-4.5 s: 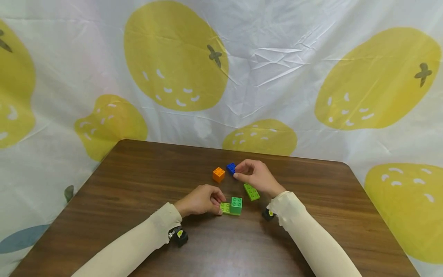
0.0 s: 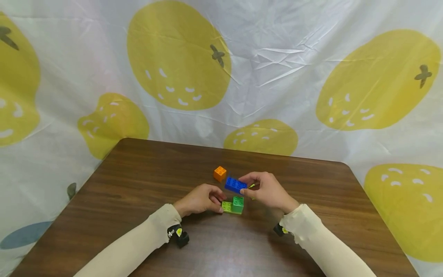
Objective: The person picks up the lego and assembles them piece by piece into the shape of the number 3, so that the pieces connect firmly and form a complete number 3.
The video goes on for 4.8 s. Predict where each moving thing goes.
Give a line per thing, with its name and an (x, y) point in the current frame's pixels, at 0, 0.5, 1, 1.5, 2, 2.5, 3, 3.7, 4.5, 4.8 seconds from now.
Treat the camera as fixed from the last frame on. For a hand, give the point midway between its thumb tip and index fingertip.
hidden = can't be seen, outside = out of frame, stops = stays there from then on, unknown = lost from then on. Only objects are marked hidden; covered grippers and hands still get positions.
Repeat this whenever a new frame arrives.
blue rectangular lego brick: (236, 185) (235, 191) (235, 195) stops
left hand: (227, 201) (226, 201) (228, 199) (229, 195) stops
right hand: (241, 184) (240, 189) (240, 192) (239, 194) (239, 195) (239, 196) (240, 197) (240, 197) (247, 185) (247, 179)

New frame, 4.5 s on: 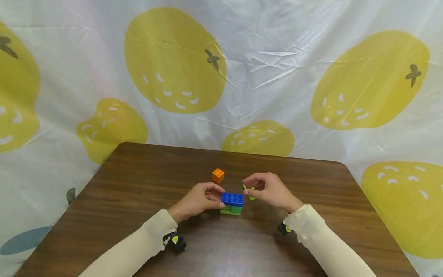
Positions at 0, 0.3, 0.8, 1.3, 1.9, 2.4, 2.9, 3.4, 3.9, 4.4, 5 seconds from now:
orange square lego brick: (218, 175) (218, 175) (218, 175) (218, 175) (217, 176) (218, 176) (218, 175) (222, 173) (223, 173) (228, 173) (233, 178)
right hand: (244, 185) (244, 180) (236, 173) (229, 172) (223, 171) (222, 172) (221, 172) (225, 170) (226, 170) (231, 170) (235, 174)

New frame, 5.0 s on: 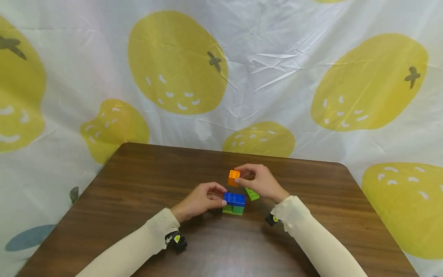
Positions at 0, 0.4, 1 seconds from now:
orange square lego brick: (234, 178) (237, 182) (238, 188)
right hand: (236, 174) (239, 178) (241, 184)

